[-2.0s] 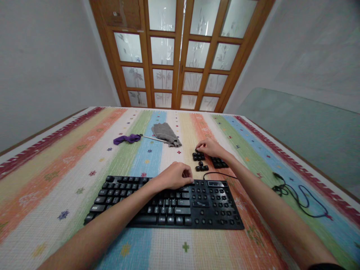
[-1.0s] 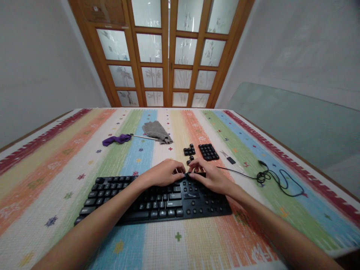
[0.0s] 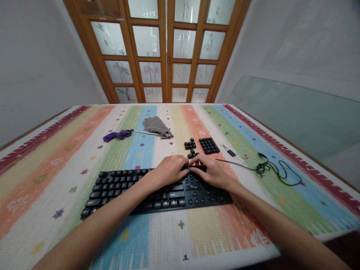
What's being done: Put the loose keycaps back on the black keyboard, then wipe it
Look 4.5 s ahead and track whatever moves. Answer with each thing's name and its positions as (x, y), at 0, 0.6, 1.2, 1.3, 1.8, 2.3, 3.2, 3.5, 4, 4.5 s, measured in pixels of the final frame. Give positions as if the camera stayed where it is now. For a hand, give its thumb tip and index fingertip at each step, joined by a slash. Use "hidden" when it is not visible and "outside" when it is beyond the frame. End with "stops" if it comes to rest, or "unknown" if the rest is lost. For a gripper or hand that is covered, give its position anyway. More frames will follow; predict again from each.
black keycap: (192, 140) (192, 140) (192, 140) (192, 140) (192, 140) (192, 140) (192, 140) (192, 139) (196, 153) (194, 166)
left hand: (188, 170)/(187, 169) (188, 170)/(188, 168) (189, 170)/(189, 168) (189, 170)/(189, 169) (189, 170)/(189, 169) (189, 171)/(191, 167) (185, 168)/(191, 171) (187, 168)/(192, 169) (188, 169)/(192, 165) (191, 170)/(196, 166)
right hand: (191, 168)/(191, 167) (193, 169)/(190, 165) (194, 168)/(190, 167) (194, 169)/(190, 169) (193, 169)/(191, 169) (196, 158)/(194, 159) (194, 139)/(191, 141) (195, 138)/(192, 140) (199, 153)/(196, 152) (198, 167)/(194, 166)

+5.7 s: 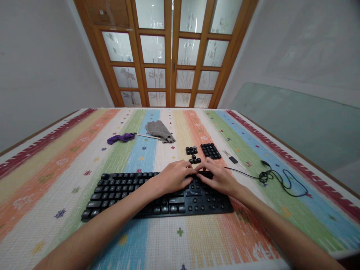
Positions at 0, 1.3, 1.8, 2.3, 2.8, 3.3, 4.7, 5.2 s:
left hand: (191, 179)/(197, 175) (192, 178)/(199, 175) (192, 178)/(199, 174) (192, 178)/(197, 178) (196, 180)/(196, 178) (191, 175)/(194, 168) (184, 166)/(186, 161) (184, 167)/(186, 162)
right hand: (199, 173)/(197, 173) (199, 173)/(197, 173) (200, 173)/(197, 172) (199, 174)/(197, 174) (198, 174)/(196, 170) (200, 147)/(196, 148) (198, 147)/(195, 148) (199, 148)/(193, 147)

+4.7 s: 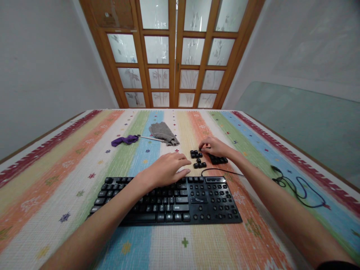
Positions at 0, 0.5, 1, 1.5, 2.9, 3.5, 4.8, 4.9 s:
black keycap: (200, 151) (200, 150) (203, 152) (201, 183) stops
left hand: (189, 171)/(191, 166) (189, 172)/(190, 167) (191, 174)/(193, 168) (188, 177)/(192, 175) (194, 182)/(199, 184) (195, 187)/(205, 189) stops
right hand: (203, 150)/(199, 151) (204, 151)/(198, 150) (207, 154)/(201, 149) (208, 186)/(200, 184) (206, 188)/(202, 185) (207, 187)/(204, 186) (208, 185)/(204, 190) (207, 179)/(203, 182)

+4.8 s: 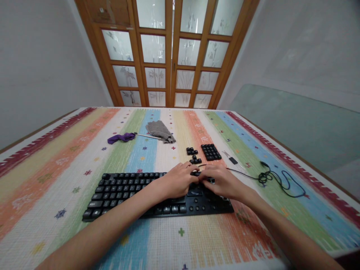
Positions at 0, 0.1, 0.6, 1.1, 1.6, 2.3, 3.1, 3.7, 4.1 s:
black keycap: (188, 149) (188, 149) (188, 149) (188, 149) (189, 152) (189, 171) (188, 178) stops
left hand: (189, 182)/(198, 185) (189, 182)/(199, 184) (183, 169)/(190, 171) (182, 168)/(188, 170) (185, 165)/(185, 160) (187, 177)/(186, 174) (185, 182)/(186, 182) (184, 180)/(183, 186) (189, 161)/(180, 170)
right hand: (204, 179)/(199, 184) (202, 173)/(199, 176) (190, 146)/(188, 148) (187, 149)/(188, 151) (188, 151)/(189, 153) (188, 173)/(189, 174) (189, 178)/(189, 179) (189, 179)/(190, 182) (192, 146)/(191, 148)

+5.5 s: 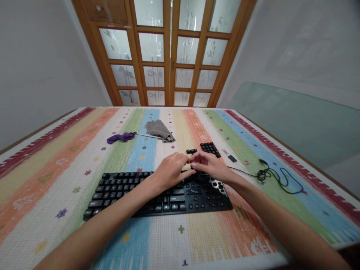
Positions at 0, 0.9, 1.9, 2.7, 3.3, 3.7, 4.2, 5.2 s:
black keycap: (191, 165) (194, 173) (193, 176) stops
black keycap: (188, 151) (188, 151) (188, 151) (188, 151) (188, 151) (190, 162) (187, 183) (188, 183)
left hand: (194, 171)/(188, 166) (192, 178)/(192, 175) (192, 180)/(191, 179) (191, 177)/(187, 180) (186, 170)/(182, 174) (182, 171)/(181, 173) (182, 179)/(185, 179) (186, 182)/(188, 178)
right hand: (190, 164)/(190, 163) (194, 173)/(193, 172) (195, 175)/(195, 174) (193, 162)/(191, 161) (190, 152)/(187, 153) (193, 163)/(191, 162) (192, 187)/(188, 188) (191, 187)/(188, 191)

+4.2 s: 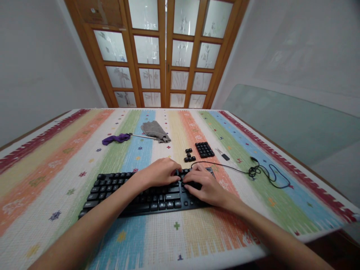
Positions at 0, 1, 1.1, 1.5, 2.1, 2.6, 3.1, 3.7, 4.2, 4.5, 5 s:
black keycap: (187, 151) (187, 151) (187, 151) (187, 151) (187, 151) (187, 151) (187, 151) (188, 181) (186, 180) (186, 181) (188, 183)
left hand: (178, 178)/(180, 177) (181, 180)/(183, 177) (181, 180)/(183, 176) (181, 178)/(184, 176) (181, 178)/(183, 170) (176, 167)/(175, 169) (177, 167)/(177, 169) (180, 176)/(180, 180) (181, 179)/(182, 183) (182, 182)/(185, 184) (188, 183)/(187, 186)
right hand: (187, 185)/(183, 186) (186, 185)/(183, 189) (186, 185)/(183, 189) (186, 188)/(185, 189) (188, 165)/(188, 169) (189, 150)/(188, 152) (188, 150)/(187, 150) (191, 183)/(188, 185) (191, 184)/(185, 186) (191, 184)/(187, 186) (193, 186)/(192, 190)

